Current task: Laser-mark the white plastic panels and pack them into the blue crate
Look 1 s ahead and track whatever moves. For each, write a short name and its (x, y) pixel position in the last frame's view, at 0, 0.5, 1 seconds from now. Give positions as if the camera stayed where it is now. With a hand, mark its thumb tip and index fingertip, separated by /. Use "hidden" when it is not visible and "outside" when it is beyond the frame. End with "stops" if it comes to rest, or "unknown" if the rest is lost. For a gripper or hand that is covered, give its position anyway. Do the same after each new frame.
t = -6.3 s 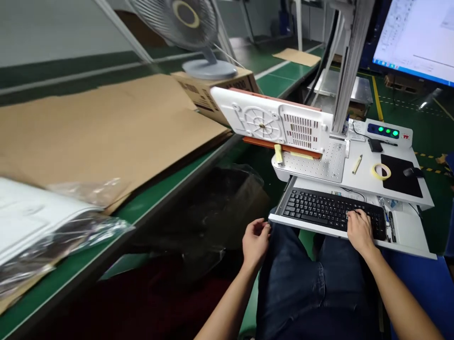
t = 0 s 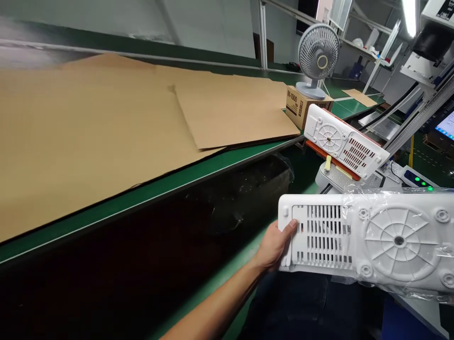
white vented plastic panel: (351, 246) (313, 287) (328, 284)
clear plastic bag: hidden (346, 321) (350, 310)

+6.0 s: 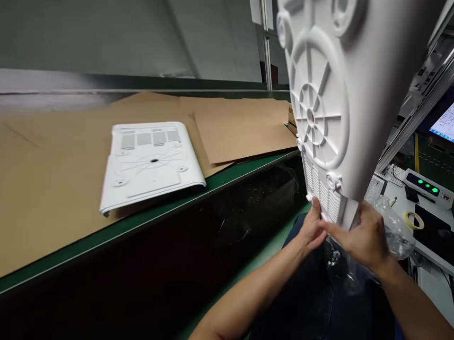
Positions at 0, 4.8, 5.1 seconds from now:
white vented plastic panel: (337, 113) (341, 152) (342, 149)
clear plastic bag: (376, 246) (371, 207) (383, 215)
left hand: (321, 198)/(338, 200) (313, 143)/(306, 133) unknown
right hand: (331, 217)/(348, 208) (363, 169)/(368, 171) (375, 174)/(382, 174)

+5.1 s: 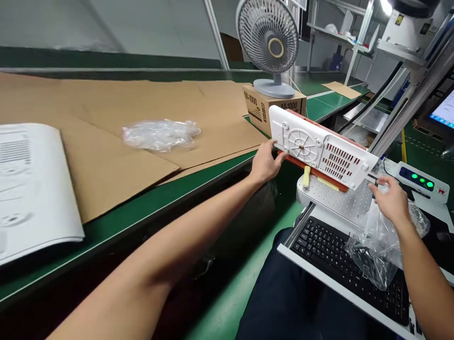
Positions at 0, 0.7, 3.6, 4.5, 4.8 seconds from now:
white vented plastic panel: (321, 151) (333, 162) stops
clear plastic bag: (383, 241) outside (113, 131) outside hidden
right hand: (369, 183)/(378, 180) outside unknown

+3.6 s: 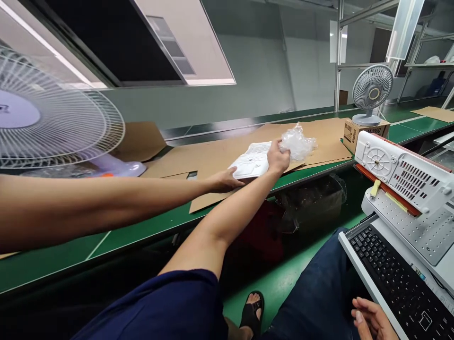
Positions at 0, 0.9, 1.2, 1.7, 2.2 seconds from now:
white vented plastic panel: (401, 173) (401, 173) (401, 173) (401, 173) (393, 165)
clear plastic bag: (298, 144) (245, 164) hidden hidden hidden
left hand: (288, 151)/(284, 141) (294, 167)/(292, 163) (352, 216)/(351, 217) (366, 224)/(364, 227) unknown

